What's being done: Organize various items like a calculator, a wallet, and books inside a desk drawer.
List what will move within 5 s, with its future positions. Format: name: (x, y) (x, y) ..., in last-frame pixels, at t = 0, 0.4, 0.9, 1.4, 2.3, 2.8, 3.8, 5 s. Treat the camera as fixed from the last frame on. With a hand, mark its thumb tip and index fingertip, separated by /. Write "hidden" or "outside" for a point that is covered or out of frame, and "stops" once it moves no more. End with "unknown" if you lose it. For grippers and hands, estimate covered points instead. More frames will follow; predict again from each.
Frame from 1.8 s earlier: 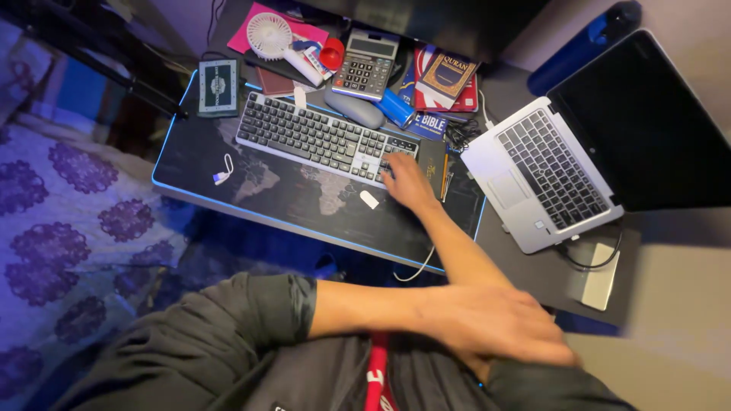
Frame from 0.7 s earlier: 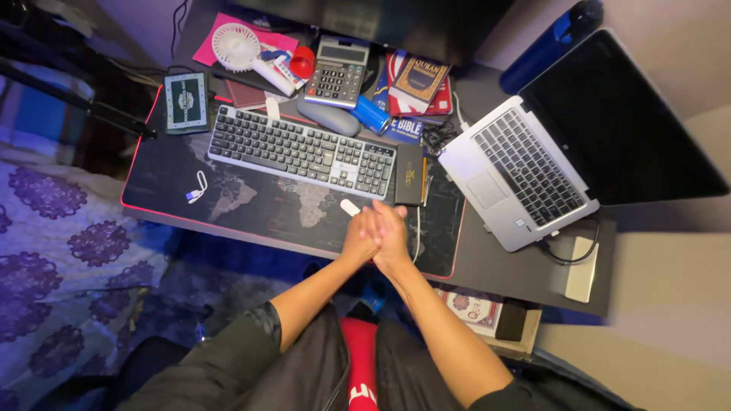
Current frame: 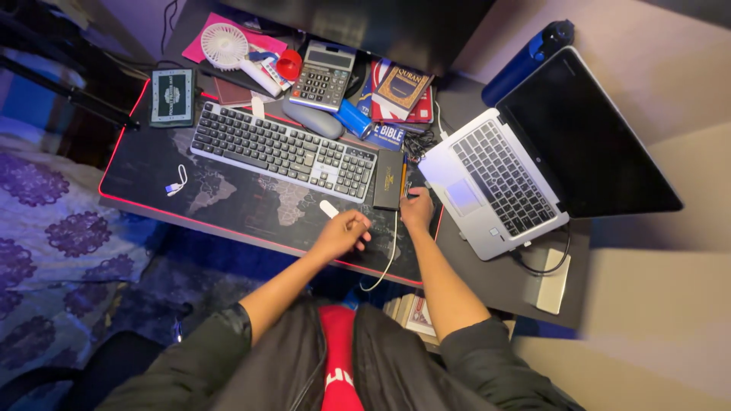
black rectangular box with gold lettering: (388, 179) (388, 179) (386, 170) (381, 203) stops
orange pen with blue cap: (403, 179) (403, 179) (403, 179) (403, 179) (410, 220) (427, 249) (308, 243) (467, 389)
small metal nail clipper: hidden hidden hidden hidden hidden (432, 210) (390, 191) (434, 331)
left hand: (367, 224)/(368, 226) (364, 237)/(366, 239) (359, 235)/(360, 237) (358, 226)/(361, 223) (380, 209)/(387, 207) (406, 199)/(411, 212) (311, 213)/(327, 228) (446, 328)/(441, 334)
right hand: (400, 196)/(409, 193) (394, 181)/(408, 176) (373, 192)/(402, 162) (374, 198)/(399, 183) (408, 210)/(402, 210) (414, 241)/(405, 254) (386, 195)/(392, 197) (434, 334)/(421, 331)

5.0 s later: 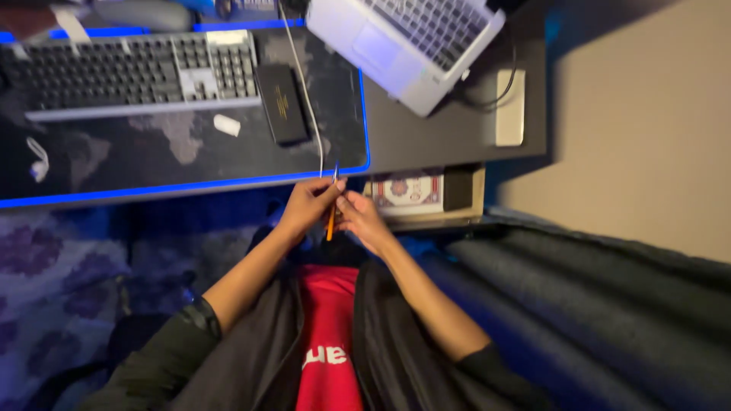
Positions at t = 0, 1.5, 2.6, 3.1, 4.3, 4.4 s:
orange pen with blue cap: (331, 219) (410, 271) (410, 203) (426, 229) (415, 226) (402, 237)
small metal nail clipper: (339, 196) (405, 256) (439, 212) (440, 216) hidden hidden
left hand: (341, 186)/(345, 196) (397, 253)/(406, 252) (437, 209)/(418, 208) (427, 248)/(423, 230) (416, 240)/(411, 226) (417, 235)/(402, 237)
right hand: (340, 199)/(330, 202) (422, 268)/(414, 266) (442, 219)/(441, 209) (444, 221)/(444, 214) (448, 220)/(450, 232) (448, 225)/(442, 245)

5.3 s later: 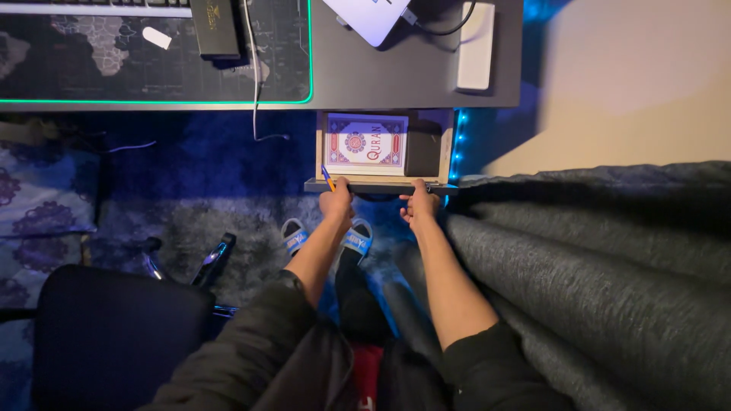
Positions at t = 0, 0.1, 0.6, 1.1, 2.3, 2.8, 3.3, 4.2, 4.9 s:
orange pen with blue cap: (330, 180) (329, 184) (324, 180) (317, 175) (323, 203) (354, 157) (384, 138) (373, 135) hidden
small metal nail clipper: hidden hidden hidden hidden hidden (411, 182) (411, 151) (390, 131) (390, 117)
wooden drawer with a Quran book and black wallet: (384, 151) (383, 154) (387, 151) (381, 146) (383, 166) (382, 156) stops
left hand: (346, 178)/(349, 193) (344, 180)/(349, 196) (340, 177)/(342, 194) (337, 174)/(334, 189) (341, 201)/(343, 215) (362, 159)/(374, 173) (362, 119)/(376, 126) (358, 131)/(358, 130) (341, 130)/(341, 133)
right hand: (414, 179)/(406, 195) (417, 180)/(414, 193) (420, 176)/(418, 195) (413, 174)/(404, 191) (413, 200)/(409, 215) (395, 180)/(385, 187) (394, 153)/(392, 156) (382, 138)/(386, 134) (379, 124)/(392, 123)

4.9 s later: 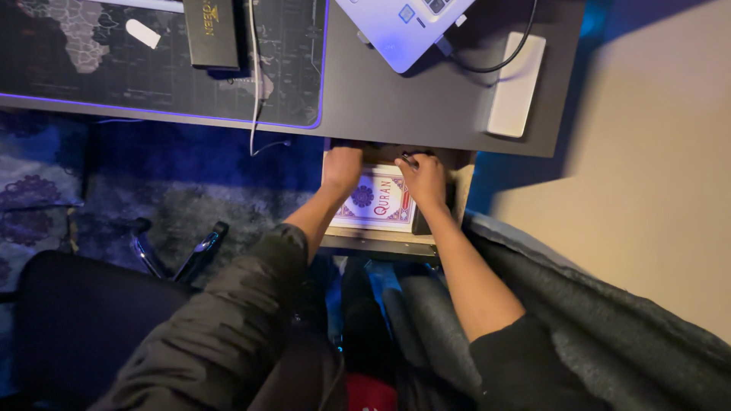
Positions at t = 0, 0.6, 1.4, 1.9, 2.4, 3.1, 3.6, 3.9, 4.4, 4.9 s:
small metal nail clipper: (409, 160) (431, 190) (434, 197) (430, 189) (431, 176) (431, 173) (432, 177) (432, 177) (432, 177) hidden
wooden drawer with a Quran book and black wallet: (394, 203) (394, 203) (394, 203) (394, 203) (394, 203) (394, 203) (394, 203) (394, 203) (385, 202) (395, 180)
left hand: (354, 156)/(355, 159) (391, 190)/(391, 185) (421, 187)/(418, 183) (419, 185)/(417, 183) (407, 196)/(408, 199) (408, 203)/(412, 206) (388, 204)/(396, 211) (369, 237)/(371, 262) (350, 236)/(363, 243) (358, 212)/(367, 229)
right hand: (397, 161)/(410, 160) (435, 195)/(431, 191) (428, 201)/(433, 190) (434, 196)/(433, 185) (444, 175)/(437, 169) (434, 168)/(433, 168) (442, 170)/(432, 171) (400, 239)/(387, 256) (404, 244)/(402, 240) (417, 218)/(418, 221)

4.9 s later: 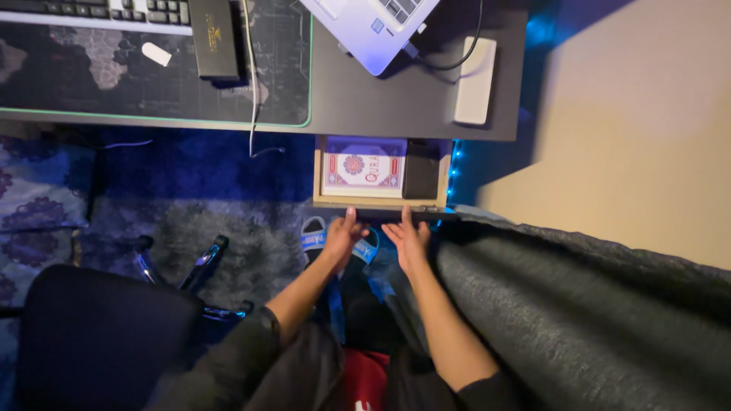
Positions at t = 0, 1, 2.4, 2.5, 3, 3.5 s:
wooden drawer with a Quran book and black wallet: (382, 172) (388, 137) hidden hidden hidden hidden
left hand: (350, 207)/(360, 223) (348, 131)/(364, 147) (347, 199)/(364, 212) (350, 202)/(363, 213) (324, 209)/(343, 209) (325, 196)/(352, 198)
right hand: (406, 208)/(407, 213) (435, 135)/(421, 145) (392, 200)/(378, 214) (390, 207)/(380, 222) (422, 209)/(392, 210) (424, 197)/(405, 192)

